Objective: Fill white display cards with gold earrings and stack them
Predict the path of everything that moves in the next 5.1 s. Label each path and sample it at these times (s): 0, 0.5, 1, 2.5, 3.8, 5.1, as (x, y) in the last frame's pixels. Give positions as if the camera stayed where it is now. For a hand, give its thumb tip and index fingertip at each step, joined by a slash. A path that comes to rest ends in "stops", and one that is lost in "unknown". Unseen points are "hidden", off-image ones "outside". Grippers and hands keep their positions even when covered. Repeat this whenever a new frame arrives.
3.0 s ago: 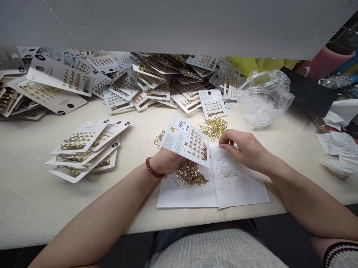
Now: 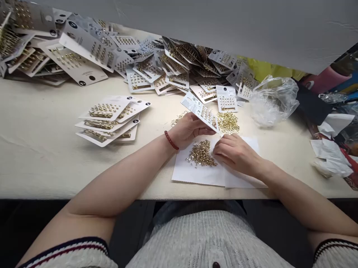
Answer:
white display card with gold earrings: (201, 112) (200, 113) (207, 122) (218, 127) (214, 121) (220, 124)
left hand: (213, 121)/(213, 119) (213, 124)/(212, 119) (221, 132)/(218, 126) (225, 135)/(220, 135) (226, 135)/(223, 132) (224, 137)/(219, 136)
right hand: (216, 152)/(216, 154) (210, 147)/(211, 151) (231, 129)/(232, 128) (223, 131)/(222, 131) (222, 130)/(222, 131) (223, 135)/(224, 133)

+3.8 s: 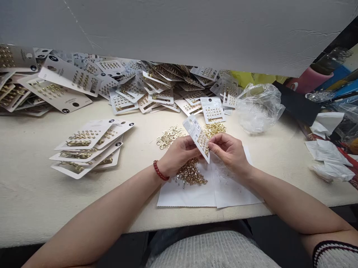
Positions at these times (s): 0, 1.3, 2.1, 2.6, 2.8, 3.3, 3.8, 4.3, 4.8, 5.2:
white display card with gold earrings: (197, 137) (204, 139) (188, 133) (190, 134) (194, 138) (198, 140) (198, 139) (198, 139) (199, 139) (202, 139)
left hand: (210, 152)/(209, 148) (210, 153)/(205, 152) (205, 146)/(201, 145) (207, 149)/(205, 144) (209, 150)/(207, 147) (210, 151)/(209, 147) (210, 151)/(208, 147) (209, 151)/(208, 147) (209, 151)/(208, 147) (208, 152)/(202, 152)
right hand: (207, 145)/(208, 145) (209, 150)/(210, 148) (221, 147)/(220, 149) (220, 146)/(220, 149) (217, 143)/(219, 141) (211, 145)/(213, 143) (211, 146)/(213, 143) (211, 146)/(212, 142) (210, 146)/(212, 142) (209, 147)/(209, 146)

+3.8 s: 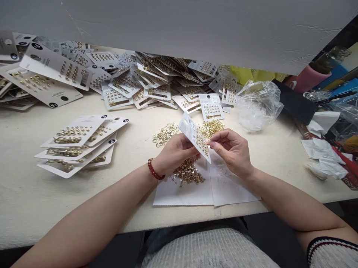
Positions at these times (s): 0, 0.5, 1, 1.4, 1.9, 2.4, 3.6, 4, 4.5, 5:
white display card with gold earrings: (196, 136) (196, 136) (197, 136) (200, 137) (202, 128) (216, 119) (209, 122) (209, 123) (207, 123) (204, 125)
left hand: (208, 149)/(206, 145) (207, 149)/(206, 145) (207, 149)/(206, 144) (206, 150)/(199, 150) (202, 147)/(199, 149) (182, 136)/(183, 137) (196, 137)/(195, 137) (196, 136)/(195, 134) (195, 136)/(193, 138) (200, 137)/(197, 137)
right hand: (209, 144)/(211, 141) (209, 144)/(211, 140) (208, 143)/(211, 140) (207, 145)/(207, 144) (207, 148)/(208, 132) (220, 133)/(224, 126) (213, 137)/(216, 130) (212, 137)/(216, 130) (208, 142)/(213, 132) (207, 147)/(211, 132)

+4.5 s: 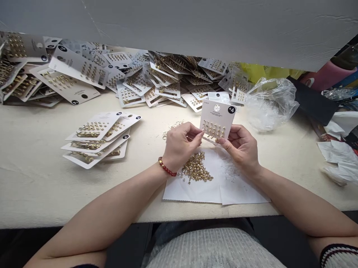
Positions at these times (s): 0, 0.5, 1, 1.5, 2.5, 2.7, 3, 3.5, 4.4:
white display card with gold earrings: (217, 121) (214, 123) (187, 129) (188, 127) (189, 129) (189, 129) (189, 128) (186, 127) (185, 127)
right hand: (218, 140)/(223, 130) (217, 145)/(221, 130) (228, 134)/(225, 136) (207, 153)/(207, 158) (210, 154)/(211, 159) (210, 150)/(210, 154) (205, 152)/(206, 154) (207, 152)/(208, 154) (209, 151)/(211, 153)

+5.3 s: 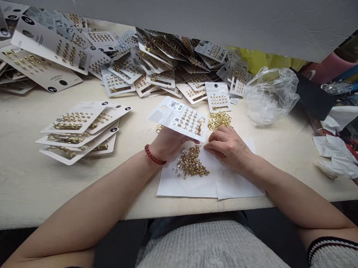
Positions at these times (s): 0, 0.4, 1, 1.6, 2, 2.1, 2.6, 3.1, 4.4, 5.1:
white display card with gold earrings: (180, 119) (180, 119) (180, 119) (182, 121) (191, 131) (193, 131) (194, 132) (197, 134) (218, 133) (193, 134)
left hand: (200, 124)/(192, 124) (200, 124)/(193, 124) (200, 123)/(193, 122) (202, 128)/(196, 125) (211, 133)/(205, 133) (212, 134)/(207, 134) (211, 132)/(205, 132) (210, 135)/(204, 134) (214, 139)/(208, 141) (196, 126)/(202, 133)
right hand: (207, 146)/(206, 150) (205, 144)/(206, 148) (205, 144)/(205, 147) (203, 143)/(205, 146) (217, 130)/(217, 132) (215, 131)/(215, 133) (213, 133)/(214, 133) (212, 135)/(213, 136) (211, 138)/(211, 139) (217, 134)/(217, 135)

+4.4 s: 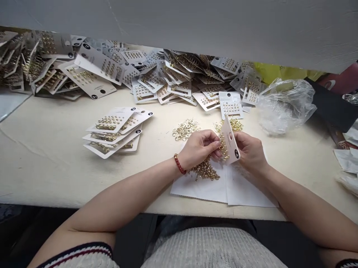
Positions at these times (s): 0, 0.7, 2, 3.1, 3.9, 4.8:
white display card with gold earrings: (230, 139) (207, 138) (201, 132) (211, 141) (214, 142) (226, 142)
left hand: (227, 144)/(220, 146) (210, 132)/(215, 138) (213, 131)/(217, 134) (216, 134)/(221, 138) (222, 137)/(222, 143) (229, 147)/(224, 146)
right hand: (223, 143)/(223, 144) (229, 140)/(229, 140) (233, 137)/(232, 139) (231, 142)/(229, 142) (229, 143)/(231, 140) (228, 143)/(229, 144)

